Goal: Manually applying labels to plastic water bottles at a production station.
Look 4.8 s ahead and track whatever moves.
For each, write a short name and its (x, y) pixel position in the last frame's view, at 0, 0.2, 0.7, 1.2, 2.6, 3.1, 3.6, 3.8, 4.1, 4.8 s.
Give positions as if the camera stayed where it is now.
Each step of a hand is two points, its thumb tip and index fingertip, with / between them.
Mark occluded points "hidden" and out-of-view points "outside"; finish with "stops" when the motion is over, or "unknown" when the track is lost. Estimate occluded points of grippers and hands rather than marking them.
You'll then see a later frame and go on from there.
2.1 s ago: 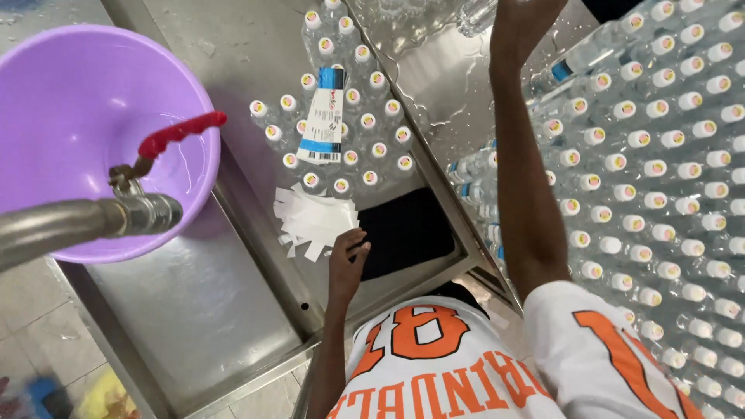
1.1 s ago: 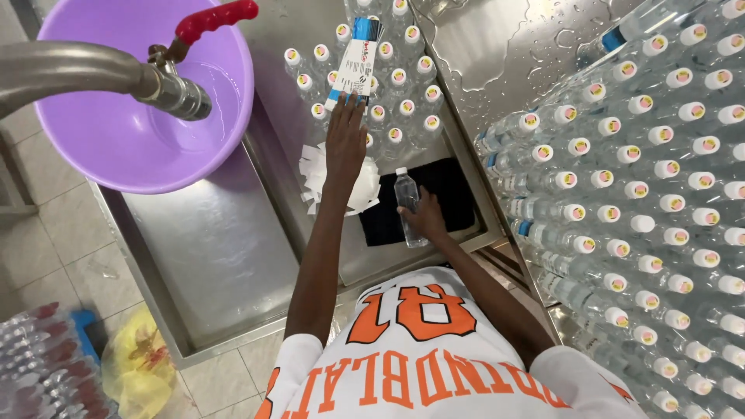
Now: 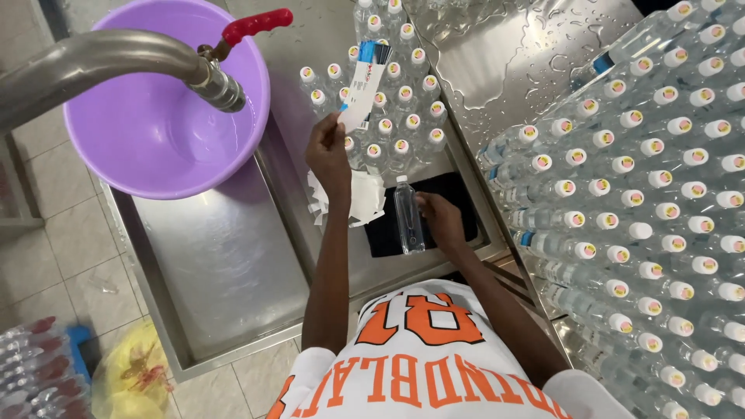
clear water bottle with white cap: (409, 215) (432, 213) stops
blue and white bottle label: (362, 93) (426, 138) (433, 185) (439, 188) (468, 177) (454, 193) (441, 198) (441, 201) (447, 195) (448, 217)
left hand: (343, 125)/(338, 116) (387, 155)/(376, 139) (424, 191)/(414, 177) (424, 192)/(420, 186) (444, 207)/(434, 183) (430, 197)/(421, 184) (426, 197)/(425, 192) (428, 196)/(425, 191) (431, 196)/(431, 183) (438, 200)/(438, 196)
right hand: (417, 205)/(418, 189) (447, 182)/(434, 164) (429, 197)/(434, 173) (435, 198)/(440, 176) (485, 177)/(490, 177) (437, 208)/(445, 184) (436, 207)/(437, 189) (438, 209)/(443, 191) (441, 204)/(454, 179) (440, 203)/(441, 193)

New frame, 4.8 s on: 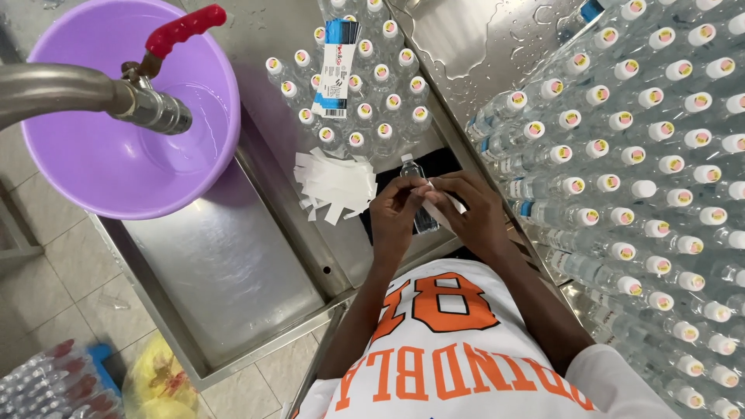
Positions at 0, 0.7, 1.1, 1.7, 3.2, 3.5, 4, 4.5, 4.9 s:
blue and white bottle label: (438, 205) (418, 195) (427, 201) (433, 186) (422, 187) (423, 194) (474, 192) (420, 194) (415, 206)
white label backing strip: hidden hidden hidden hidden (410, 186) (401, 189) (331, 177) hidden hidden
left hand: (426, 187)/(425, 182) (388, 174)/(389, 159) (417, 183)/(408, 160) (431, 205)/(418, 179) (410, 192)/(407, 159) (388, 180)/(405, 165) (303, 175)/(299, 170) (426, 219)/(411, 196) (398, 211)/(393, 207)
right hand: (428, 190)/(428, 179) (449, 188)/(452, 187) (444, 180)/(442, 180) (442, 187)/(440, 185) (442, 185)/(433, 182) (440, 187)/(430, 185) (501, 188)/(492, 185) (430, 196)/(421, 190) (430, 226)/(426, 224)

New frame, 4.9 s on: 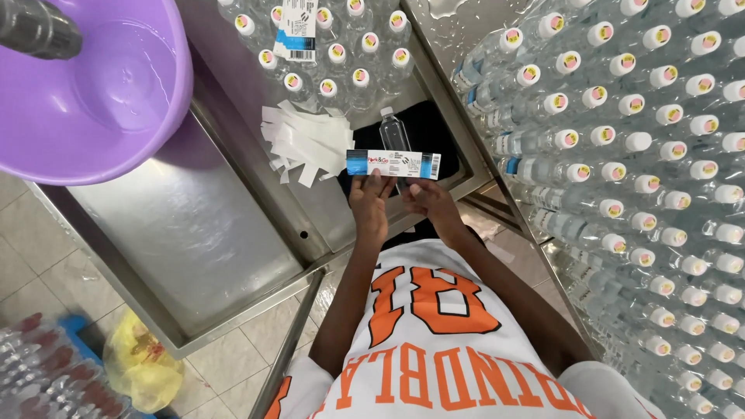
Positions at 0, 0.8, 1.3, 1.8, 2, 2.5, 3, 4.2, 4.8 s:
clear water bottle with white cap: (397, 142) (397, 142) (397, 142) (389, 139) (392, 137) (445, 171) (614, 208) outside hidden
blue and white bottle label: (393, 164) (407, 177) (406, 178) (404, 175) (405, 170) (425, 175) hidden (469, 157) (429, 175)
left hand: (374, 170)/(369, 166) (394, 186)/(388, 186) (393, 185)/(386, 185) (394, 182)/(390, 184) (396, 180)/(389, 180) (385, 153)/(368, 147) (411, 133)/(400, 136) (468, 190)/(455, 148) (436, 192)/(414, 154)
right hand: (410, 185)/(405, 183) (416, 170)/(420, 175) (416, 170)/(420, 173) (411, 174)/(423, 168) (400, 172)/(428, 161) (419, 197)/(447, 149) (424, 183)/(448, 147) (509, 152)/(540, 107) (467, 191)/(474, 127)

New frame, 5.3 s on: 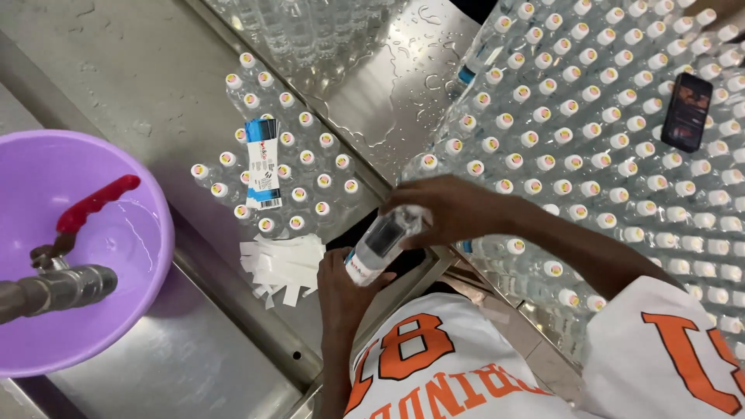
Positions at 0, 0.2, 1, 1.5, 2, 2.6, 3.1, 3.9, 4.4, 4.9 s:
clear water bottle with white cap: (382, 243) (405, 135) hidden hidden hidden hidden hidden hidden hidden hidden
blue and white bottle label: (364, 264) (387, 151) hidden hidden hidden hidden hidden hidden hidden hidden
blue and white bottle label: hidden (262, 163) (262, 163) (259, 164) (362, 242) (370, 250) (377, 252) (388, 251) (378, 257) (391, 261)
left hand: (392, 276)/(350, 254) (349, 267)/(319, 248) (268, 213)/(264, 190) (258, 207)/(256, 200) (342, 248)/(327, 231) (362, 250)/(354, 244) (370, 251)/(366, 245) (377, 253)/(372, 237) (348, 247)/(333, 228) (376, 247)/(359, 229)
right hand: (405, 244)/(382, 210) (419, 142)/(405, 106) (462, 77)/(456, 63) (407, 255)/(393, 234) (350, 258)/(347, 231) (373, 262)/(368, 246) (381, 256)/(372, 249) (386, 241)/(385, 239) (397, 261)/(402, 265) (393, 251)/(394, 242)

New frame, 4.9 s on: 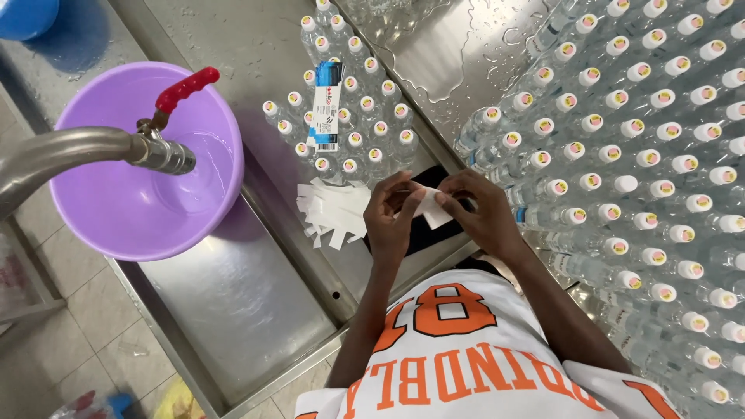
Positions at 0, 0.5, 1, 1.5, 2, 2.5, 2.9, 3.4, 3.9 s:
blue and white bottle label: (433, 206) (458, 180) (441, 182) (448, 214) (392, 198) (381, 209) (376, 209) (369, 226) (370, 234)
white label backing strip: hidden (426, 196) (400, 200) (329, 205) hidden hidden hidden hidden hidden
clear water bottle with white cap: hidden hidden hidden hidden hidden hidden outside (449, 21) (438, 207)
left hand: (421, 190)/(406, 170) (434, 206)/(428, 183) (368, 191)/(374, 188) (306, 198)/(297, 200) (397, 210)/(386, 196) (364, 208)/(357, 200) (360, 209)/(353, 203) (352, 223)/(348, 217) (354, 230)/(354, 227)
right hand: (437, 195)/(440, 188) (435, 194)/(436, 188) (437, 202)/(436, 201) (457, 209)/(453, 203) (394, 210)/(394, 186) (429, 16)/outside outside (426, 17)/outside (426, 183)/(439, 167)

